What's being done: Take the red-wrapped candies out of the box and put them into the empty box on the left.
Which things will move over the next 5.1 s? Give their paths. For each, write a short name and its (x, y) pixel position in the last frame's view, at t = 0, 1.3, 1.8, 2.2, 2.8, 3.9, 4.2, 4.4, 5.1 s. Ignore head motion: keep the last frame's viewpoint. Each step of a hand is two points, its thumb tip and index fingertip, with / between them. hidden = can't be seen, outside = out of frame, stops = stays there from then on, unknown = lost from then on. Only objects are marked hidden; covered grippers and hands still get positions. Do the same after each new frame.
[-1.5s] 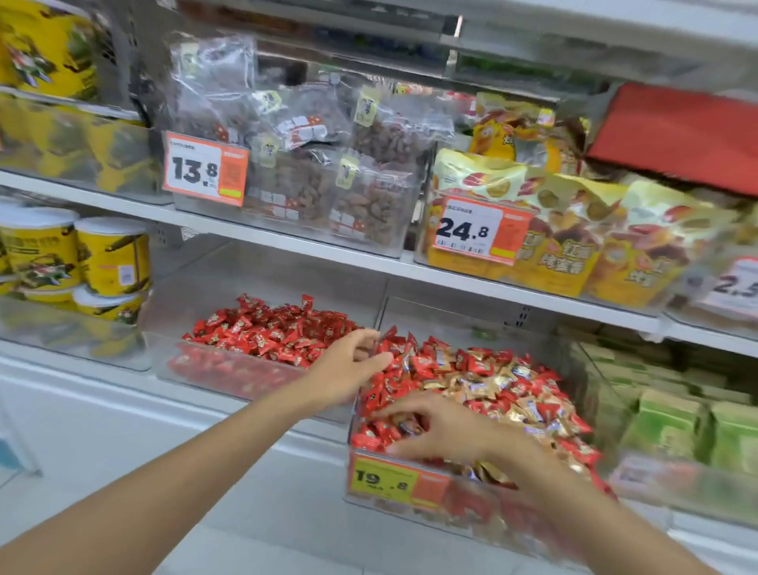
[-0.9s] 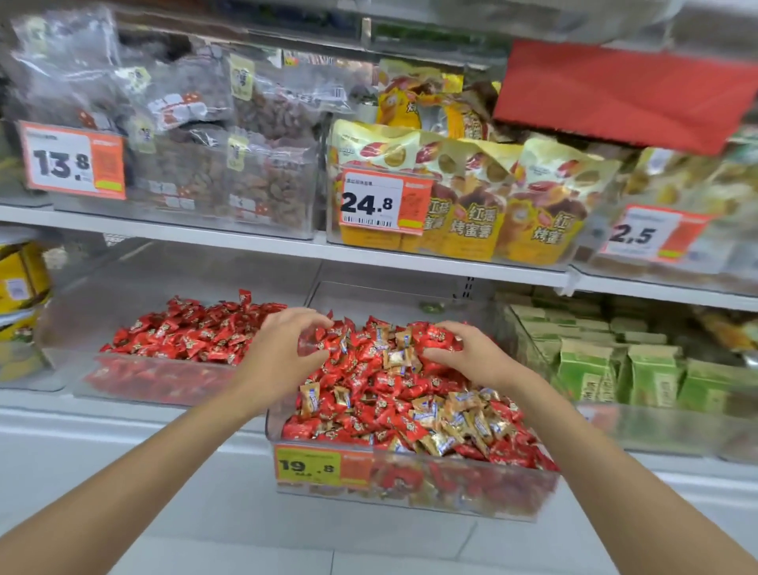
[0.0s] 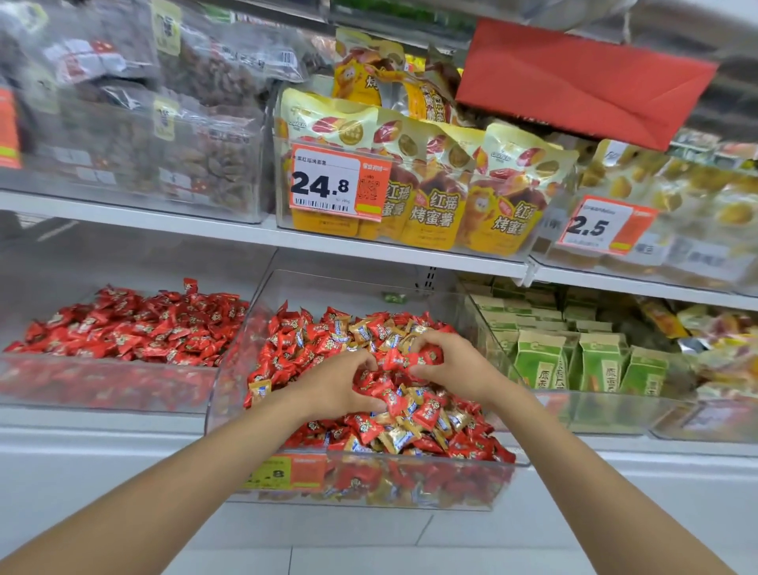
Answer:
handful of red-wrapped candies: (365, 382) (333, 371) (350, 404) (324, 367) (338, 395) (330, 387) (332, 388) (333, 377) (302, 343)
handful of red-wrapped candies: (429, 356) (443, 346) (428, 372) (452, 376) (448, 369) (404, 417) (414, 391) (421, 378) (374, 367)
left hand: (389, 403)/(381, 368) (360, 383)/(363, 358) (378, 433)/(375, 417) (347, 379)/(350, 354) (355, 417)/(350, 398) (347, 413)/(351, 388) (348, 409)/(349, 405) (350, 393)/(345, 395) (319, 350)/(321, 343)
right hand: (408, 367)/(412, 359) (425, 348)/(414, 337) (405, 388)/(413, 381) (443, 383)/(432, 374) (431, 365)/(420, 371) (388, 442)/(390, 411) (392, 400)/(387, 398) (387, 372)/(409, 400) (351, 381)/(352, 357)

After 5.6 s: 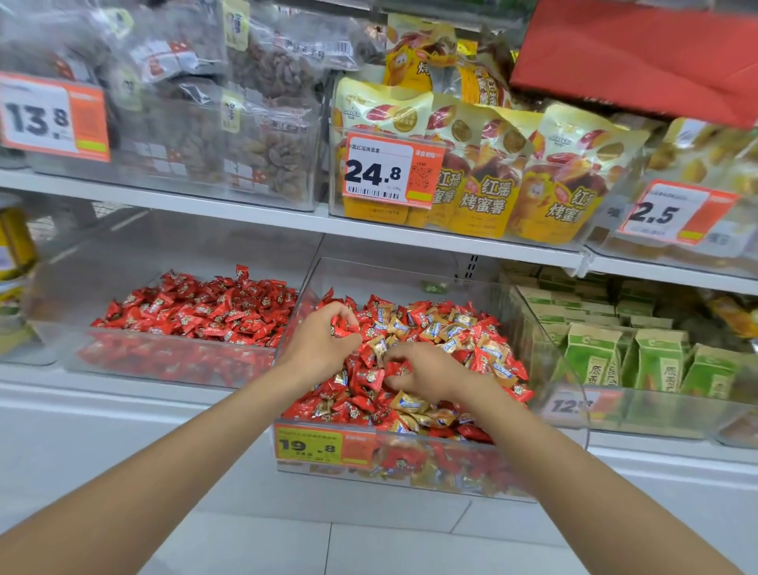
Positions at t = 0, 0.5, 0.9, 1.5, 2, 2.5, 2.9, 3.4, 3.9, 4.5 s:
handful of red-wrapped candies: (342, 327) (355, 356) (369, 359) (219, 283) (173, 281) hidden hidden hidden hidden hidden
handful of red-wrapped candies: (398, 369) (480, 341) (469, 351) (335, 292) hidden hidden hidden hidden hidden hidden
left hand: (358, 334)/(357, 331) (379, 373)/(377, 352) (386, 378)/(380, 372) (234, 290)/(226, 288) (187, 288)/(191, 269) (361, 320)/(374, 305) (395, 379)/(404, 340) (368, 361)/(386, 350) (383, 371)/(386, 351) (378, 350)/(388, 330)
right hand: (384, 382)/(381, 371) (456, 345)/(455, 339) (445, 358)/(445, 350) (320, 305)/(318, 292) (238, 284)/(238, 258) (435, 381)/(434, 348) (445, 372)/(438, 368) (435, 338)/(413, 328) (437, 340)/(424, 325) (418, 376)/(420, 362)

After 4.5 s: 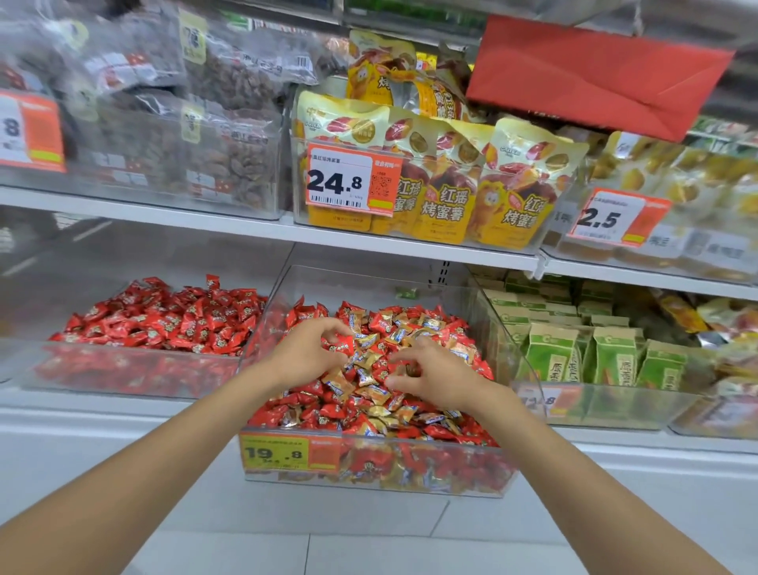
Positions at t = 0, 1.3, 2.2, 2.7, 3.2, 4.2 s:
handful of red-wrapped candies: (339, 344) (360, 364) (488, 438) (424, 375) (358, 367) (327, 337)
handful of red-wrapped candies: (405, 370) (498, 353) (563, 360) (540, 362) (448, 428) (427, 359)
left hand: (347, 356)/(357, 335) (376, 373)/(382, 355) (507, 462)/(508, 436) (452, 385)/(440, 382) (392, 378)/(379, 373) (354, 344)/(342, 343)
right hand: (387, 380)/(390, 366) (474, 347)/(461, 354) (542, 353)/(527, 359) (520, 352)/(504, 358) (422, 436)/(414, 436) (397, 358)/(401, 372)

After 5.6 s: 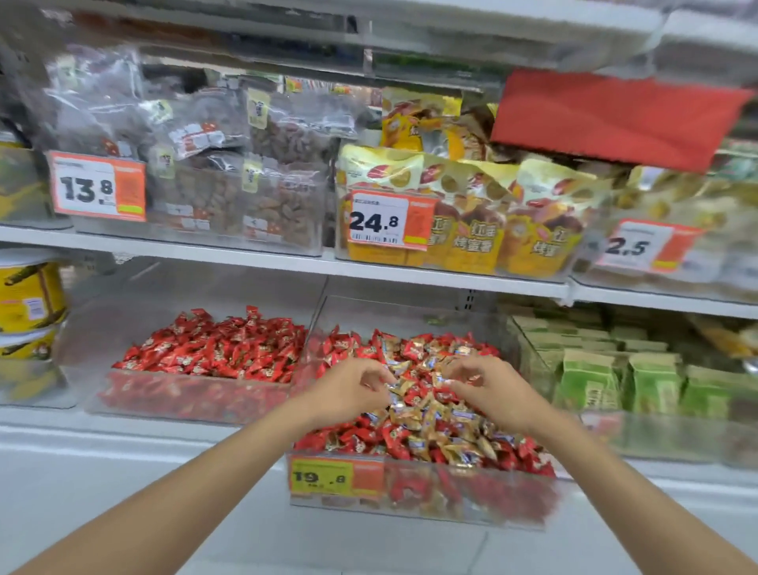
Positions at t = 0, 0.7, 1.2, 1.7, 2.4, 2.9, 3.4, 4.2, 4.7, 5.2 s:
handful of red-wrapped candies: hidden hidden (366, 422) (368, 400) (382, 410) (386, 385) (396, 407) (399, 370) (428, 381) (384, 375)
handful of red-wrapped candies: hidden hidden (399, 432) (441, 394) (438, 392) (472, 366) (478, 376) (490, 366) (489, 370) (477, 383)
left hand: (396, 403)/(398, 388) (368, 383)/(381, 388) (381, 444)/(379, 425) (360, 387)/(386, 395) (401, 426)/(391, 426) (389, 398)/(400, 386) (407, 425)/(401, 415) (427, 372)/(419, 380) (443, 398)/(422, 369) (402, 380)/(405, 370)
right hand: (446, 382)/(441, 382) (394, 431)/(396, 424) (397, 447)/(383, 422) (454, 394)/(427, 395) (423, 400)/(420, 386) (461, 362)/(448, 349) (465, 353)/(464, 380) (473, 355)/(468, 365) (470, 368)/(473, 372) (465, 394)/(476, 396)

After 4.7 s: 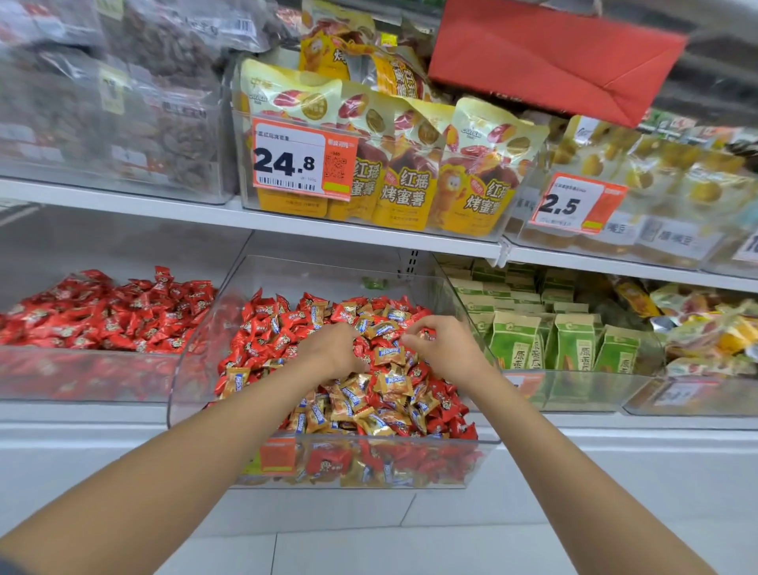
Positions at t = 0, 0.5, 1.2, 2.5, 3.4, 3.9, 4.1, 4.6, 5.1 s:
handful of red-wrapped candies: (360, 347) (307, 342) (342, 335) (298, 335) hidden hidden hidden hidden hidden
handful of red-wrapped candies: (420, 334) (409, 348) (419, 332) (405, 328) (128, 285) hidden hidden hidden hidden
handful of red-wrapped candies: hidden hidden hidden hidden hidden hidden hidden (296, 340) (205, 282)
left hand: (374, 364)/(354, 335) (327, 347)/(332, 337) (347, 339)/(358, 343) (324, 350)/(312, 354) (79, 300)/(74, 273) (231, 311)/(247, 291) (302, 379)/(307, 343) (315, 352)/(308, 347) (222, 271)/(221, 275)
right hand: (401, 332)/(405, 337) (396, 359)/(407, 362) (401, 331)/(398, 336) (387, 324)/(387, 335) (97, 306)/(114, 273) (314, 311)/(305, 300) (371, 342)/(360, 335) (386, 342)/(376, 341) (285, 331)/(285, 302)

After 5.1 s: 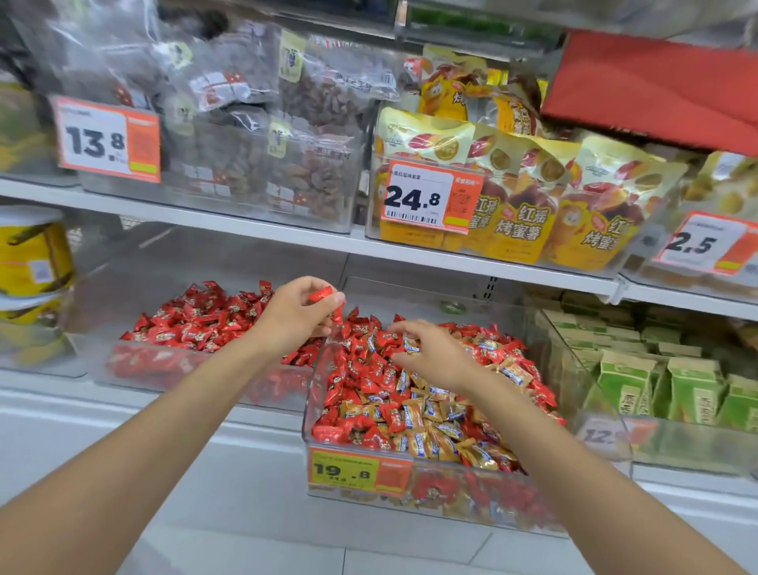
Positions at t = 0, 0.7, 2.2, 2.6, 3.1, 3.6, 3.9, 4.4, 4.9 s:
handful of red-wrapped candies: (327, 302) (334, 304) (399, 350) (379, 326) (205, 277) hidden hidden hidden hidden
handful of red-wrapped candies: hidden (411, 345) (495, 358) (465, 346) (291, 284) hidden hidden hidden hidden
left hand: (342, 294)/(340, 297) (347, 293)/(347, 303) (425, 362)/(418, 348) (401, 331)/(393, 334) (227, 280)/(222, 275) (243, 315)/(250, 299) (375, 323)/(387, 310) (422, 387)/(391, 343) (412, 359)/(418, 353)
right hand: (389, 352)/(386, 324) (391, 351)/(395, 329) (484, 349)/(487, 361) (462, 337)/(460, 346) (280, 276)/(278, 280) (316, 299)/(315, 285) (437, 346)/(429, 342) (497, 382)/(486, 377) (493, 364)/(479, 360)

